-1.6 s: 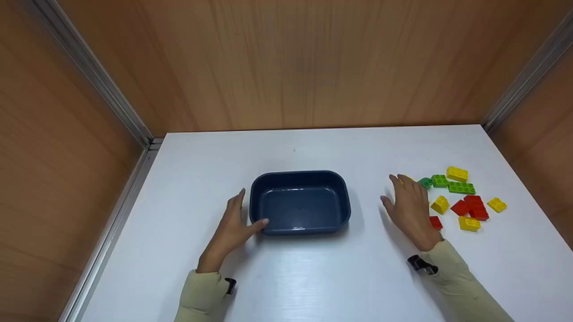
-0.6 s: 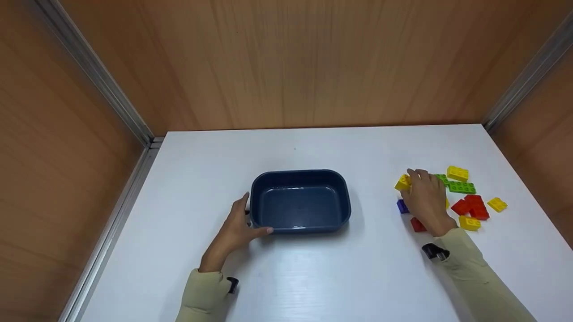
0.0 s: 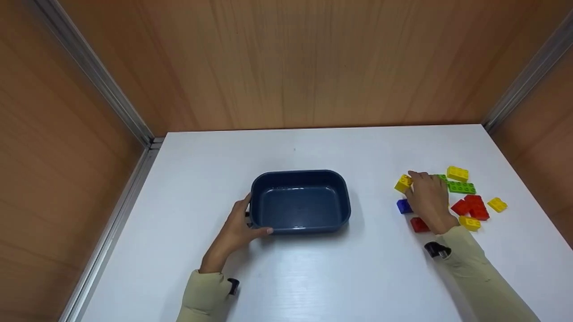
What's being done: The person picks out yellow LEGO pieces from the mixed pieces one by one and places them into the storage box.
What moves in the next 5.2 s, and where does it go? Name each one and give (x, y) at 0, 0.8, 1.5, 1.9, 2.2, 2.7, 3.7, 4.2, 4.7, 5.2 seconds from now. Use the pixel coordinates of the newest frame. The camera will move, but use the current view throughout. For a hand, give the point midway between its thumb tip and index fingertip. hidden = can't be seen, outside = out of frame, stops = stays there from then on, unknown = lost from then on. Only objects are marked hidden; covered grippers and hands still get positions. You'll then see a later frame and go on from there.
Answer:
yellow square LEGO brick: (403, 183) (403, 184) (398, 183) (393, 182) (389, 181) (380, 180) (363, 181) (351, 185) (340, 189) (330, 192)
right hand: (404, 181) (402, 183) (398, 181) (392, 181) (388, 180) (380, 179) (361, 181) (349, 185) (337, 190) (327, 192)

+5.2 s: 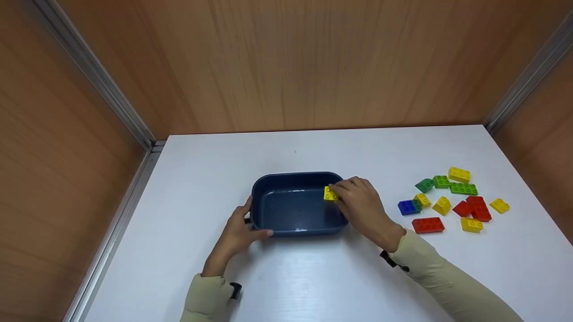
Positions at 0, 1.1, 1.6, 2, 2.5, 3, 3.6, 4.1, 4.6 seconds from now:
yellow square LEGO brick: (330, 194) (311, 195) (306, 193) (302, 193) (296, 192) (292, 193) (283, 195) (277, 198) (276, 198)
right hand: (328, 194) (308, 194) (304, 192) (299, 192) (296, 190) (290, 190) (281, 193) (274, 195) (274, 195)

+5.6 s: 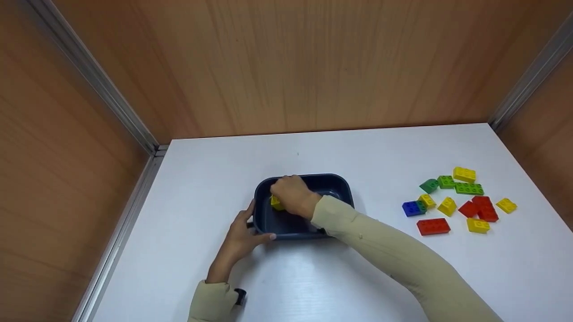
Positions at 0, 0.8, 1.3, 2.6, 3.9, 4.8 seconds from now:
right hand: (275, 198) (283, 197) (291, 196) (325, 196) (373, 194) (401, 199)

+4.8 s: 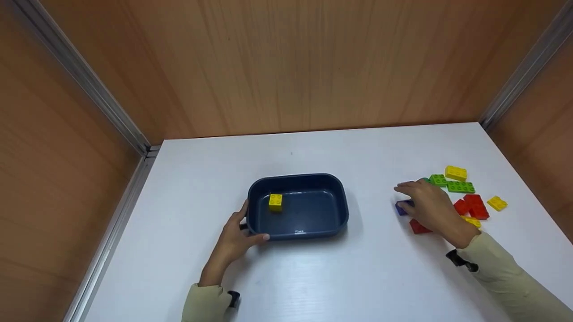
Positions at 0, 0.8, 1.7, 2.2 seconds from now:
right hand: (394, 198) (413, 200) stops

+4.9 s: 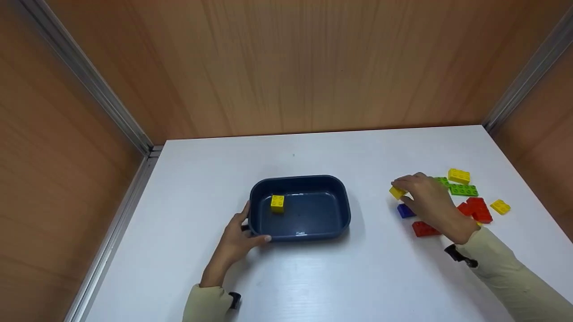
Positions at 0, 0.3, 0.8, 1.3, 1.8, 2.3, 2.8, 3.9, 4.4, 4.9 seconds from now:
yellow square LEGO brick: (397, 191) (391, 193) (378, 193) (367, 193) (354, 190) (339, 189) (328, 189) (309, 193) (300, 194) (297, 199)
right hand: (393, 192) (385, 192) (373, 193) (361, 194) (349, 191) (334, 190) (323, 189) (302, 193) (293, 196) (290, 198)

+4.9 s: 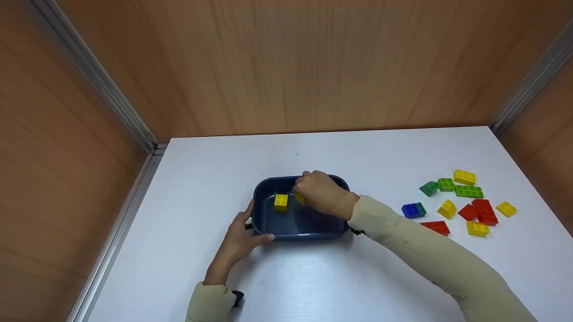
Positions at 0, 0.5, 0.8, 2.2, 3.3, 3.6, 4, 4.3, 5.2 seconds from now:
right hand: (294, 197) (291, 199) (289, 199) (291, 201) (313, 192) (331, 190) (358, 188) (374, 187) (417, 196)

